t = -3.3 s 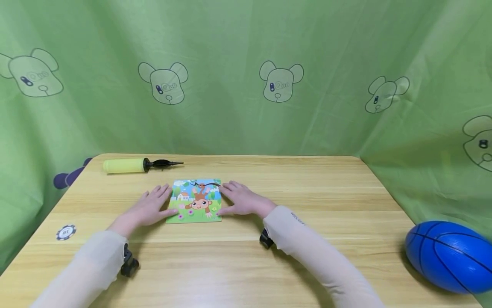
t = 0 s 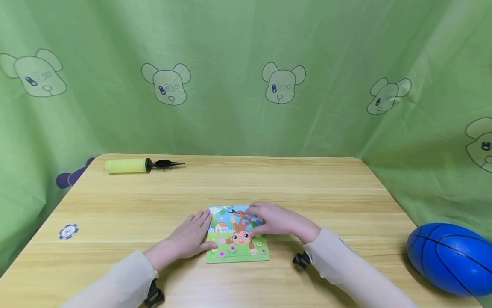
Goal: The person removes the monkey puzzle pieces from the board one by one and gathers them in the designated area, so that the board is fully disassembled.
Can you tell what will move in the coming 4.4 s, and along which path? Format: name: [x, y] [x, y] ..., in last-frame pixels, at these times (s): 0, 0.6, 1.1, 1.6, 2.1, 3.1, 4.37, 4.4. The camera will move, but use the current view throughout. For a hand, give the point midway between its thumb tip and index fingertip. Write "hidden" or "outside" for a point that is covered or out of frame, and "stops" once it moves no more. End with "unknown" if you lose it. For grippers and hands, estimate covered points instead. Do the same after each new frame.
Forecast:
puzzle piece with cloud and leaf: [221, 217] [221, 217] [220, 216] [220, 215] [220, 213] [247, 200] [280, 198] [280, 198]
right hand: [258, 224] [228, 216] [228, 217] [227, 216] [233, 210] [262, 193] [291, 189] [291, 189]

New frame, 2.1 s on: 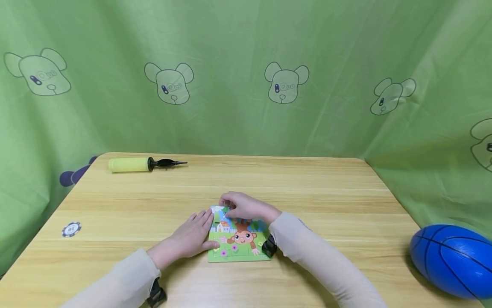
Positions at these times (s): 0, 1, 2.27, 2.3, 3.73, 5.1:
puzzle piece with cloud and leaf: [222, 213] [249, 200] [282, 198] [282, 198] hidden [281, 199]
right hand: [234, 210] [264, 193] [294, 190] [294, 190] [271, 194] [242, 217]

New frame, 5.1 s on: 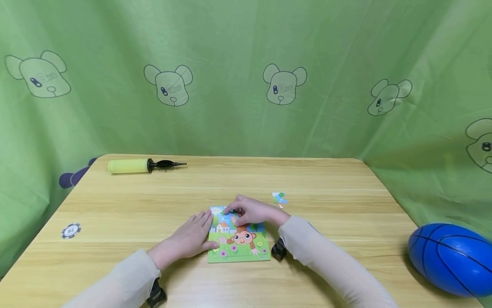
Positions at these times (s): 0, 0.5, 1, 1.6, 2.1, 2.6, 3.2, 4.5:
puzzle piece with branch and monkey tail: [234, 215] [236, 213] [238, 211] [245, 206] [282, 197] [303, 197] stops
right hand: [241, 218] [241, 216] [247, 209] [260, 199] [296, 189] [315, 190] [316, 191] [280, 201]

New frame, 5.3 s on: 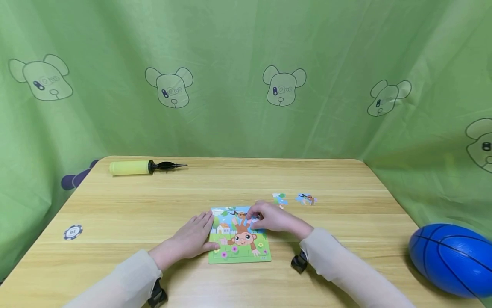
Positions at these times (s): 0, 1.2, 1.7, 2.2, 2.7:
puzzle piece with curved branch: [254, 219] [253, 217] [252, 216] [265, 202] [305, 189]
right hand: [260, 223] [260, 217] [260, 213] [278, 195] [319, 182]

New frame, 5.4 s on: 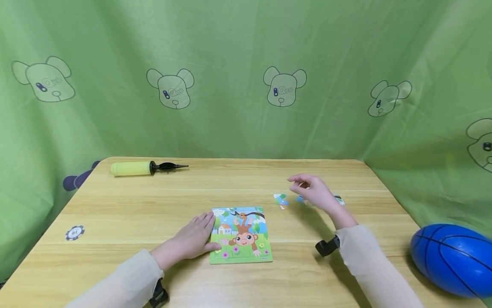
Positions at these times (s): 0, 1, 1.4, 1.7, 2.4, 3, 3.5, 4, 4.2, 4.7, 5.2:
puzzle piece with house: [224, 233] [224, 233] [224, 232] [224, 232] [225, 230] [232, 228] [262, 217] [283, 217] [286, 217] stops
right hand: [300, 184] [243, 226] [239, 231] [240, 233] [241, 226] [248, 220] [276, 210] [298, 210] stops

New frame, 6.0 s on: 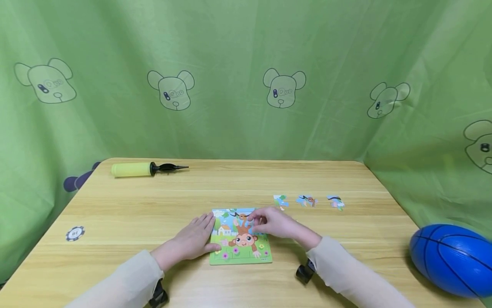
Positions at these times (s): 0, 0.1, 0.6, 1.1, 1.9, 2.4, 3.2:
puzzle piece with monkey face: [241, 234] [241, 234] [240, 233] [242, 232] [243, 228] [267, 216] [309, 215]
right hand: [261, 225] [258, 227] [251, 230] [251, 229] [254, 216] [284, 209] [324, 208]

